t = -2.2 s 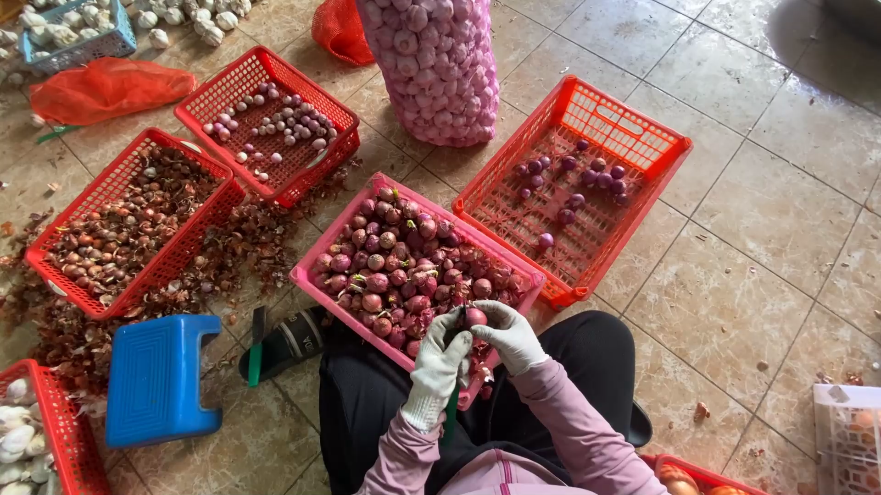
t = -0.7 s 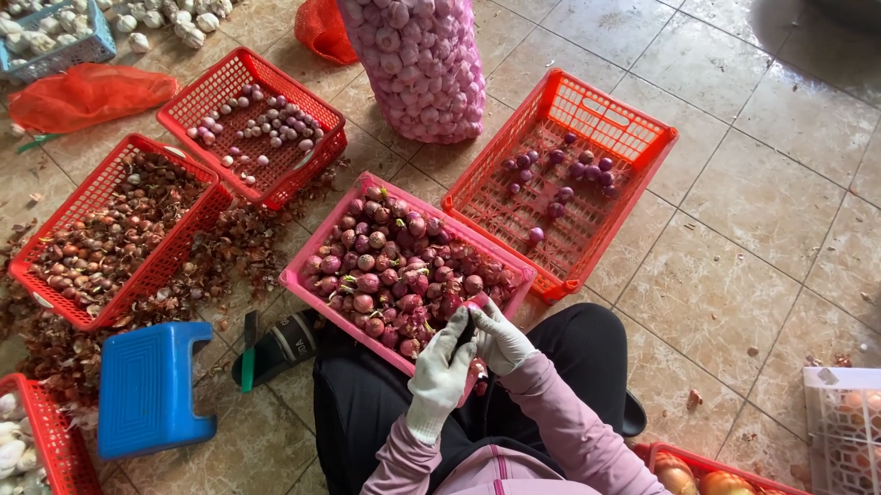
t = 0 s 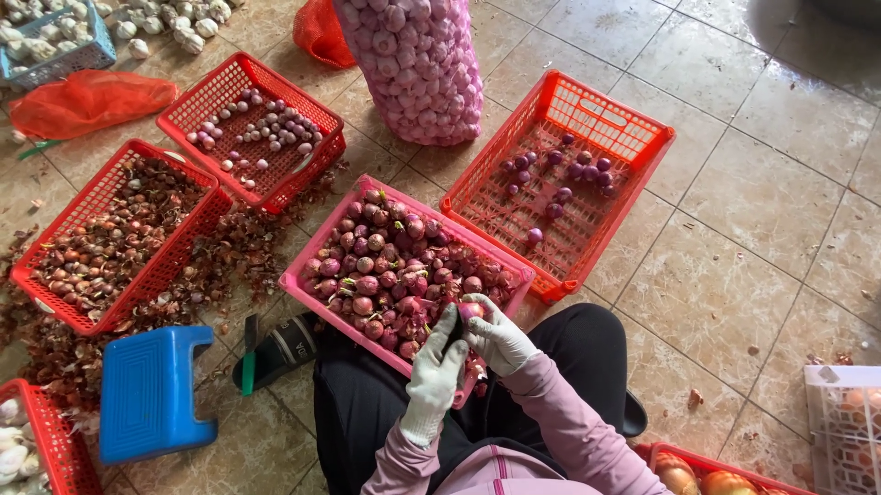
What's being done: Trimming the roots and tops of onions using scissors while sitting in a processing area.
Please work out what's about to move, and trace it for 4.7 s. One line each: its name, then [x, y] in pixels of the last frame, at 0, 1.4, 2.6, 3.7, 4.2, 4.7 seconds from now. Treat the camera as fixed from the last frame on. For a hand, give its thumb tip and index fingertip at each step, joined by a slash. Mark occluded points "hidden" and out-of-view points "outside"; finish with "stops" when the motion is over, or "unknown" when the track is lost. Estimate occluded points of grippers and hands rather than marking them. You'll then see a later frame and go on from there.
green-handled knife: [452, 351] [446, 402] [436, 395] [445, 389] [443, 384] [439, 396]
left hand: [462, 341]/[454, 308] [465, 349]/[459, 305] [454, 343]/[445, 308] [457, 334]/[451, 305] [438, 327]/[440, 309] [450, 342]/[458, 308]

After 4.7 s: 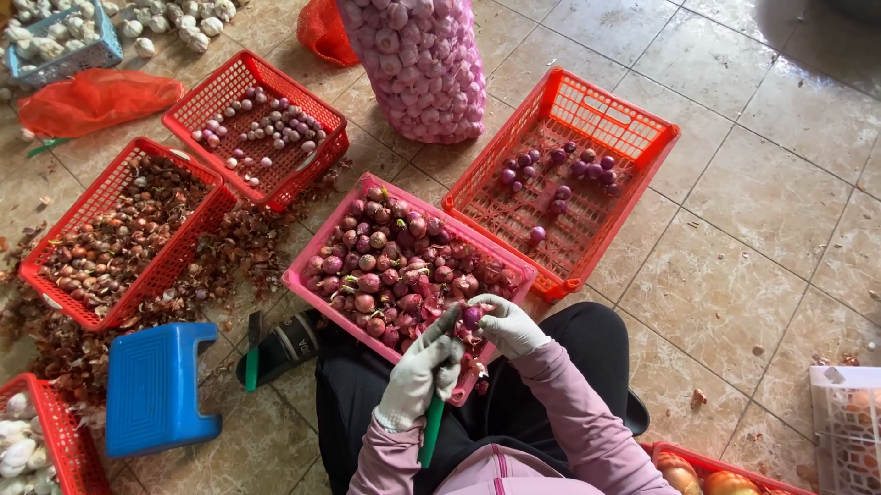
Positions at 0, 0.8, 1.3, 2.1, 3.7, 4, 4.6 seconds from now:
green-handled knife: [439, 393] [441, 380] [427, 383] [400, 390] [387, 378] [394, 382] [415, 369]
small red onion: [471, 315] [456, 314] [512, 271] [568, 193] stops
handful of red onions: hidden hidden hidden [392, 254] [407, 315] [416, 317] hidden
small red onion: hidden hidden hidden hidden hidden [415, 242] [436, 296]
left hand: [451, 339]/[459, 305] [434, 320]/[436, 305] [425, 330]/[419, 303] [382, 336]/[375, 311] [372, 329]/[374, 306] [381, 334]/[381, 310] [429, 322]/[419, 286]
right hand: [479, 321]/[471, 304] [470, 321]/[458, 295] [521, 277]/[515, 266] [383, 282]/[374, 253] [418, 320]/[398, 312] [421, 237]/[412, 230] [438, 303]/[433, 286]

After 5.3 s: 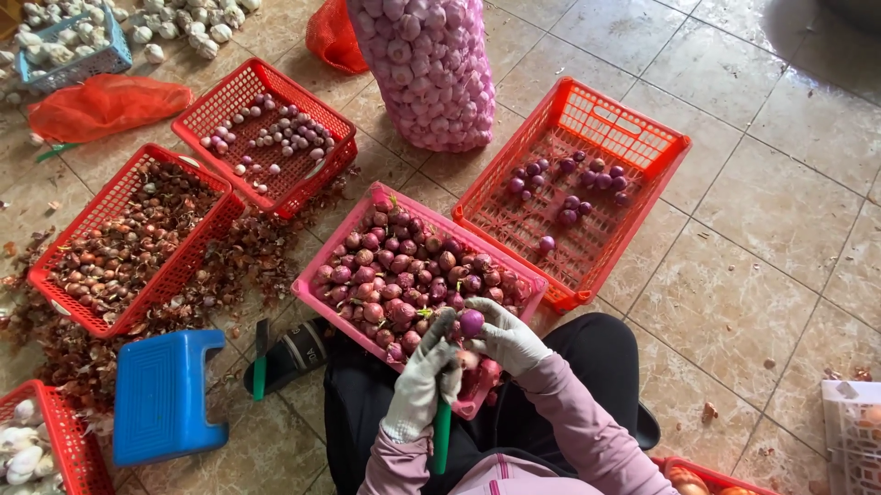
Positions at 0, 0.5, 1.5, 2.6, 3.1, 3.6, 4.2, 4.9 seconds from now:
green-handled knife: [445, 397] [455, 359] [452, 402] [423, 394] [437, 386] [449, 390] [448, 394] [447, 398]
small red onion: [471, 323] [478, 321] [475, 324] [553, 253] hidden hidden hidden hidden
small red onion: hidden hidden hidden hidden [471, 284] [474, 315] [470, 321] [471, 325]
left hand: [451, 344]/[454, 312] [475, 354]/[468, 318] [468, 354]/[455, 307] [416, 340]/[402, 312] [434, 338]/[434, 320] [461, 345]/[453, 314] [449, 344]/[437, 309] [455, 345]/[456, 311]
right hand: [477, 330]/[465, 302] [476, 331]/[480, 311] [479, 334]/[469, 304] [571, 253]/[536, 254] [466, 299]/[464, 272] [469, 326]/[473, 303] [474, 331]/[463, 301] [477, 333]/[468, 312]

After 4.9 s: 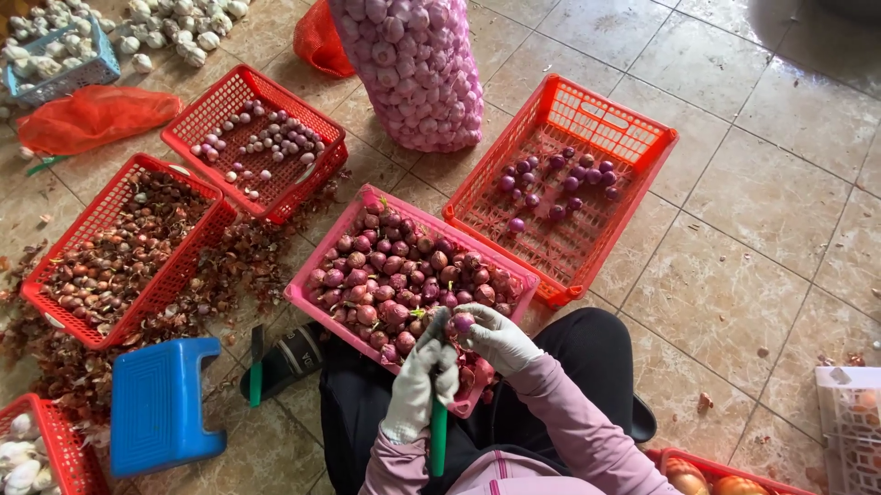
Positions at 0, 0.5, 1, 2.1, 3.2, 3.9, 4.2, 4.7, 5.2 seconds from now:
green-handled knife: [439, 397] [446, 392] [442, 402] [438, 393] [443, 405] [427, 394] [420, 399] [445, 396] [455, 361]
small red onion: [463, 323] [467, 321] [465, 322] [462, 325] [464, 326] [503, 282] [543, 212] hidden hidden
small red onion: hidden hidden hidden hidden hidden hidden [449, 298] [465, 324] [468, 321]
left hand: [445, 344]/[446, 310] [462, 349]/[456, 317] [453, 358]/[451, 312] [438, 343]/[429, 308] [451, 353]/[450, 313] [423, 340]/[419, 309] [416, 346]/[405, 311] [450, 346]/[443, 309] [469, 357]/[459, 314]
right hand: [468, 332]/[459, 310] [464, 330]/[469, 315] [465, 335]/[454, 306] [468, 335]/[456, 307] [468, 334]/[462, 305] [508, 292]/[499, 275] [464, 300]/[439, 289] [464, 321]/[454, 292] [472, 333]/[476, 312]

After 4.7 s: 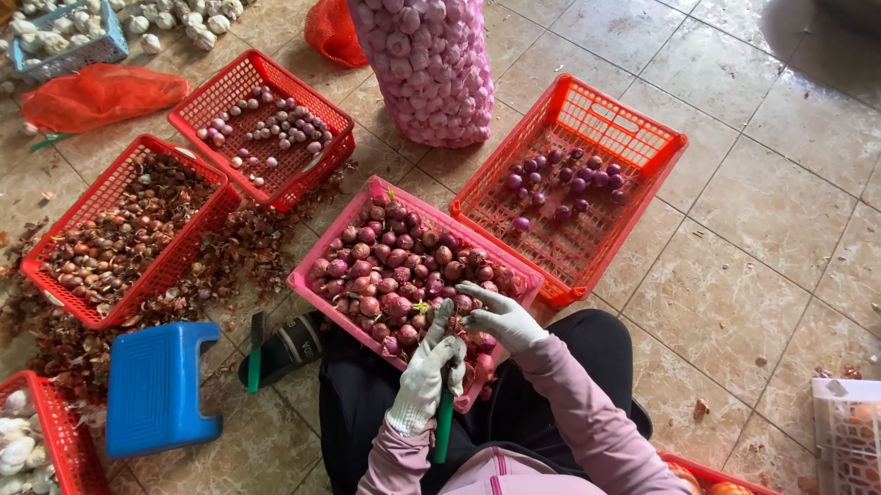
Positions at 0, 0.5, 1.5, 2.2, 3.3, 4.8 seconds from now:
green-handled knife: [447, 389] [460, 355] [448, 397] [443, 385] [453, 388] [458, 404]
small red onion: [469, 319] [475, 315] [474, 324] [470, 324] [472, 316] [488, 317]
left hand: [455, 340]/[449, 302] [475, 351]/[465, 308] [462, 345]/[471, 311] [443, 330]/[437, 299] [461, 335]/[459, 323] [475, 352]/[473, 313]
right hand: [468, 316]/[460, 287] [476, 328]/[481, 307] [478, 325]/[468, 308] [482, 330]/[473, 311] [468, 328]/[476, 309] [481, 330]/[489, 309]

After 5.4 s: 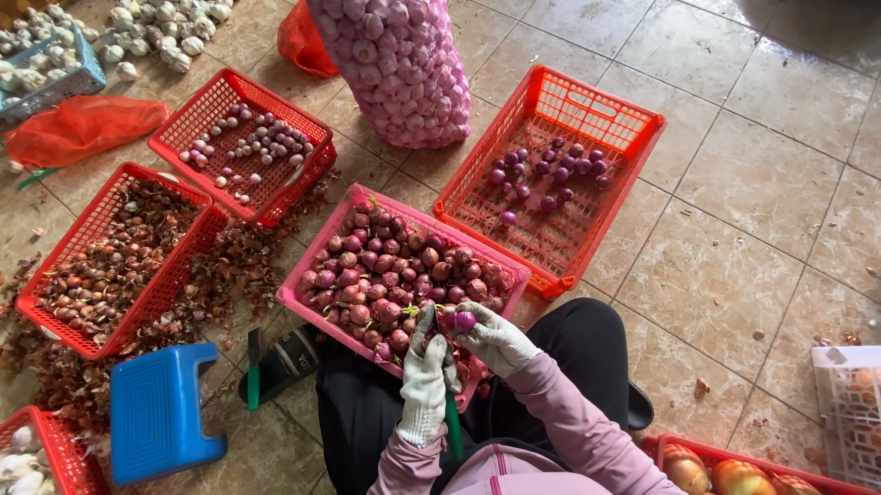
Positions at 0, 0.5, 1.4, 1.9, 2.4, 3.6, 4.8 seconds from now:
green-handled knife: [449, 392] [446, 401] [413, 392] [440, 399] [445, 354] [431, 395] [444, 397]
small red onion: [464, 322] [467, 317] [594, 149] stops
small sprouted red onion: hidden hidden [442, 320] [462, 319] [454, 316] [464, 322] [462, 317]
left hand: [439, 338]/[430, 309] [451, 349]/[440, 308] [405, 344]/[384, 311] [457, 352]/[450, 312] [457, 347]/[453, 320] [435, 351]/[423, 309] [445, 343]/[440, 310]
right hand: [477, 328]/[464, 303] [471, 325]/[471, 301] [443, 336]/[445, 314] [462, 329]/[466, 309] [464, 325]/[457, 297] [468, 329]/[458, 309] [466, 328]/[455, 301]

